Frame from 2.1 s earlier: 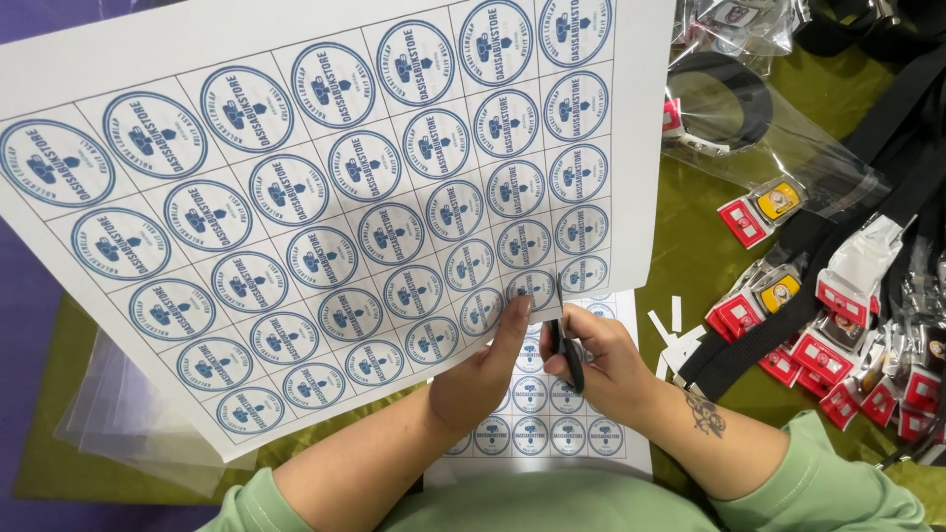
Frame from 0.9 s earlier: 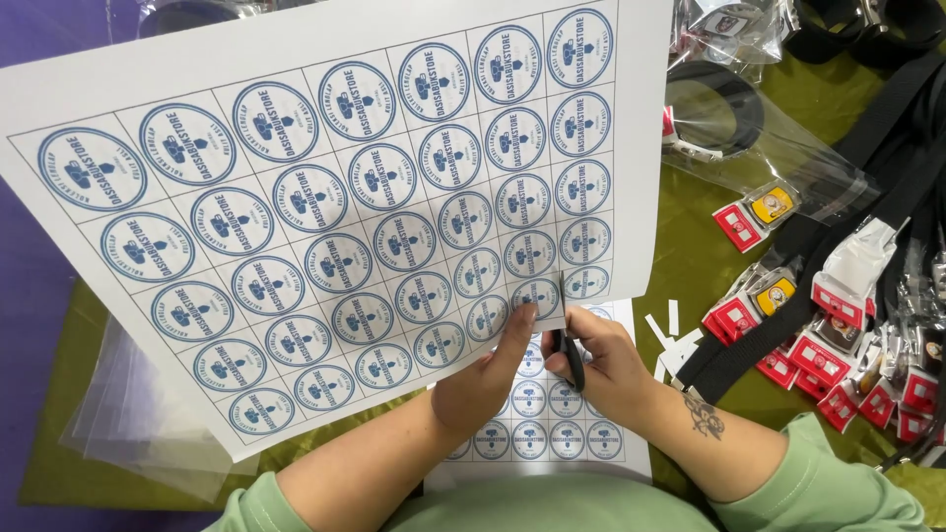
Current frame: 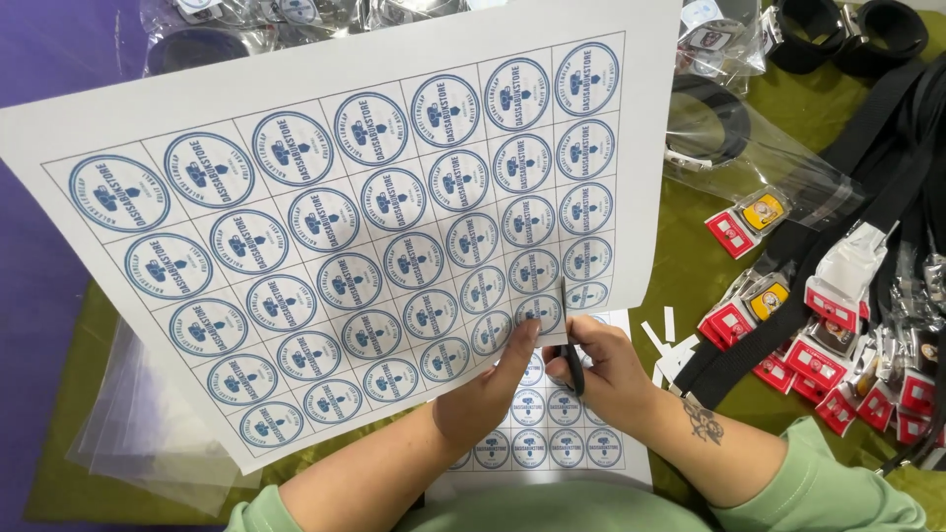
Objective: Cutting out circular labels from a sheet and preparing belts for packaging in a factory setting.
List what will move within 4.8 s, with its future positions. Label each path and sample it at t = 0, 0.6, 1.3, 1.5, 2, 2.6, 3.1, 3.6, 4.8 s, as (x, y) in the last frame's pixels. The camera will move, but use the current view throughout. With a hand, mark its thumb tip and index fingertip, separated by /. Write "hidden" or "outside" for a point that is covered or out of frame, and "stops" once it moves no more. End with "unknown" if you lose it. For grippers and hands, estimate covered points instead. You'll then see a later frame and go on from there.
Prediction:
black-handled scissors: (569, 343) (567, 343) (570, 334) (567, 334) (570, 335) (584, 355) (581, 346) (586, 352) (596, 356)
sheet of round blue labels: (387, 244) (386, 248) (394, 251) (389, 252) (403, 240) (457, 294) (424, 274) (441, 268) (448, 281)
left hand: (545, 345)/(524, 306) (543, 345)/(522, 314) (548, 341)/(519, 311) (547, 348)/(520, 306) (489, 334)/(462, 302) (516, 357)/(492, 316) (501, 335)/(478, 300) (510, 352)/(498, 332) (515, 356)/(472, 328)
right hand: (550, 362)/(561, 366) (547, 361)/(557, 367) (548, 351)/(547, 342) (545, 351)/(537, 335) (548, 350)/(539, 330) (560, 370)/(557, 343) (557, 362)/(546, 343) (556, 375)/(549, 333) (563, 359)/(549, 331)

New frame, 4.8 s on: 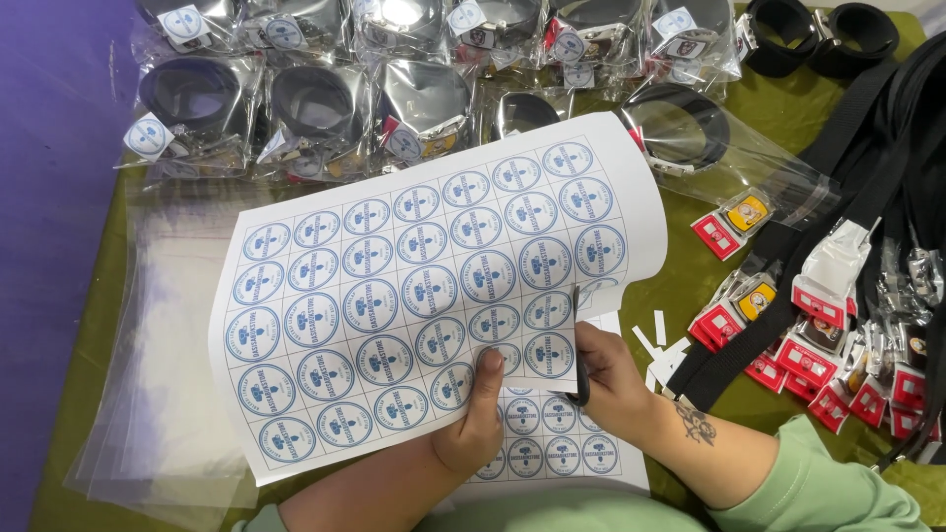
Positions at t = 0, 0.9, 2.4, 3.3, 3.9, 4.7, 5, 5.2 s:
black-handled scissors: (578, 355) (579, 355) (567, 324) (556, 349) (556, 348) (558, 352) (560, 355) (563, 357)
sheet of round blue labels: (426, 296) (428, 296) (456, 236) (425, 289) (419, 289) (422, 288) stops
left hand: (499, 363)/(454, 340) (502, 363)/(454, 339) (472, 129)/(462, 94) (434, 144)/(436, 159) (449, 150)/(383, 200) (447, 128)/(412, 180) (467, 134)/(424, 181) (480, 145)/(442, 184)
right hand: (545, 361)/(529, 335) (540, 364)/(533, 336) (541, 320)/(546, 338) (533, 362)/(558, 365) (558, 372)/(563, 369) (533, 365)/(538, 364) (542, 378)/(536, 362) (546, 381)/(522, 342)

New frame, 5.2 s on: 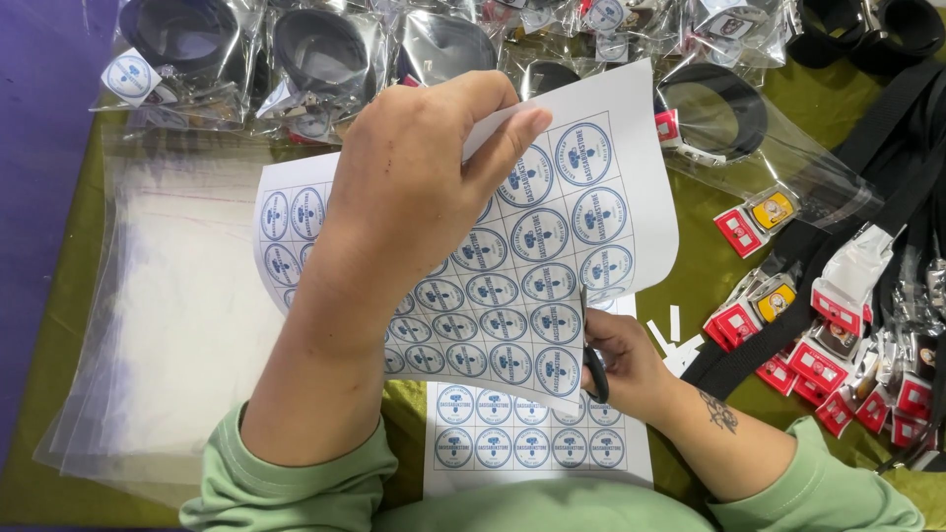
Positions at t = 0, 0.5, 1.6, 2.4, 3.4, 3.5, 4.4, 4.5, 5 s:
sheet of round blue labels: (466, 273) (466, 270) (481, 281) (485, 275) (488, 285) (489, 289) (487, 306) stops
left hand: (540, 113)/(489, 155) (543, 111)/(492, 148) (569, 141)/(519, 160) (571, 138)/(517, 162) (585, 155)/(531, 168) (595, 175)/(554, 177) (584, 253)/(555, 232) stops
right hand: (571, 374)/(543, 331) (573, 371)/(542, 317) (573, 375)/(543, 333) (567, 362)/(549, 335) (573, 358)/(549, 333) (572, 357)/(555, 339) (579, 368)/(561, 347) (582, 369)/(555, 339) (576, 364)/(569, 347)

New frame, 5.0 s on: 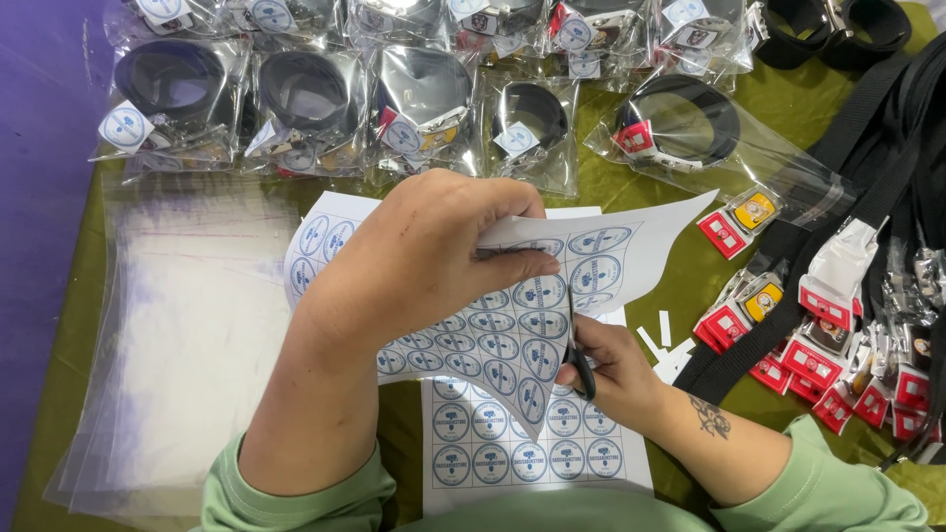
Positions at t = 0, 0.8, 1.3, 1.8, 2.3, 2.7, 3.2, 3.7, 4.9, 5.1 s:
left hand: (551, 269)/(526, 244) (555, 281)/(530, 257) (558, 283)/(532, 260) (562, 290)/(546, 264) (574, 252)/(546, 244) (562, 281)/(533, 277) (564, 282)/(534, 280) (579, 281)/(531, 283) (565, 280)/(517, 290) (577, 274)/(539, 279)
right hand: (563, 375)/(559, 359) (565, 381)/(550, 362) (565, 380)/(550, 359) (566, 375)/(556, 358) (565, 372)/(555, 357) (565, 379)/(543, 349) (569, 378)/(555, 362) (564, 372)/(548, 352) (569, 370)/(536, 324) (567, 368)/(544, 342)

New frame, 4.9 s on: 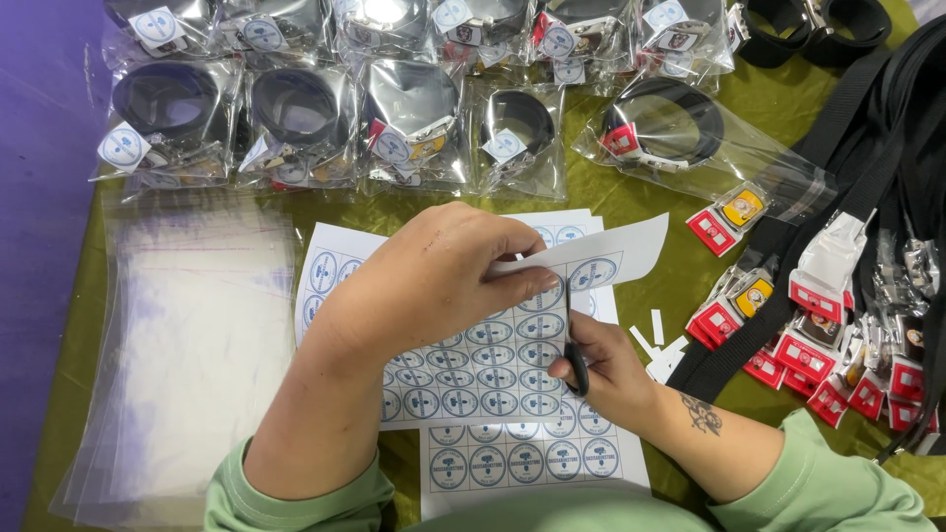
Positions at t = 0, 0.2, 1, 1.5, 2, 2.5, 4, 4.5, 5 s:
black-handled scissors: (572, 346) (571, 344) (575, 349) (573, 344) (566, 346) (568, 353) (589, 307) (657, 306) (737, 289)
strip of five round blue labels: hidden hidden hidden hidden hidden (609, 275) (552, 159) (528, 172) (665, 215)
left hand: (549, 278)/(502, 290) (558, 272)/(522, 278) (555, 276)/(521, 285) (561, 276)/(544, 270) (546, 279)/(594, 269) (543, 301)/(595, 283) (505, 155)/(501, 98) (462, 137)/(402, 29) (535, 286)/(543, 154)
right hand: (558, 368)/(527, 324) (557, 365)/(536, 341) (560, 369)/(535, 341) (557, 366)/(538, 342) (549, 367)/(560, 362) (554, 376)/(549, 362) (557, 331)/(563, 326) (601, 306)/(621, 296) (645, 289)/(685, 280)

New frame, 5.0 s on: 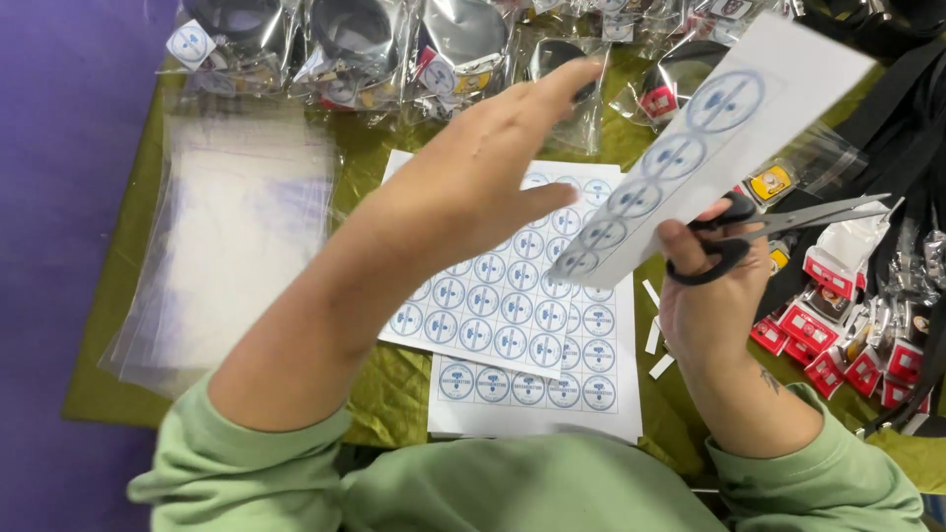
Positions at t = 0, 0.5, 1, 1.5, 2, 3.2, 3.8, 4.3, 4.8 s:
black-handled scissors: (754, 231) (810, 208) (797, 217) (780, 224) (774, 211) (627, 271) (584, 285) (567, 297) (576, 292)
sheet of round blue labels: (476, 273) (480, 266) (494, 312) stops
strip of five round blue labels: (695, 155) (702, 168) (701, 183) (692, 178) (623, 228) (484, 201) (480, 198) (477, 200) (500, 211)
left hand: (566, 198)/(592, 66) (434, 328)/(370, 225) (401, 313)/(421, 200) (507, 206)/(533, 158) (529, 278)/(552, 252) (535, 182)/(557, 230) (533, 193)/(542, 208) (533, 197)/(541, 205) (563, 184)/(545, 232)
right hand: (665, 226)/(705, 219) (739, 195)/(777, 198) (729, 206)/(765, 210) (710, 213)/(740, 216) (711, 200)/(728, 200) (580, 289)/(587, 270) (564, 315)/(554, 294) (554, 326)/(538, 307) (553, 320)/(544, 297)

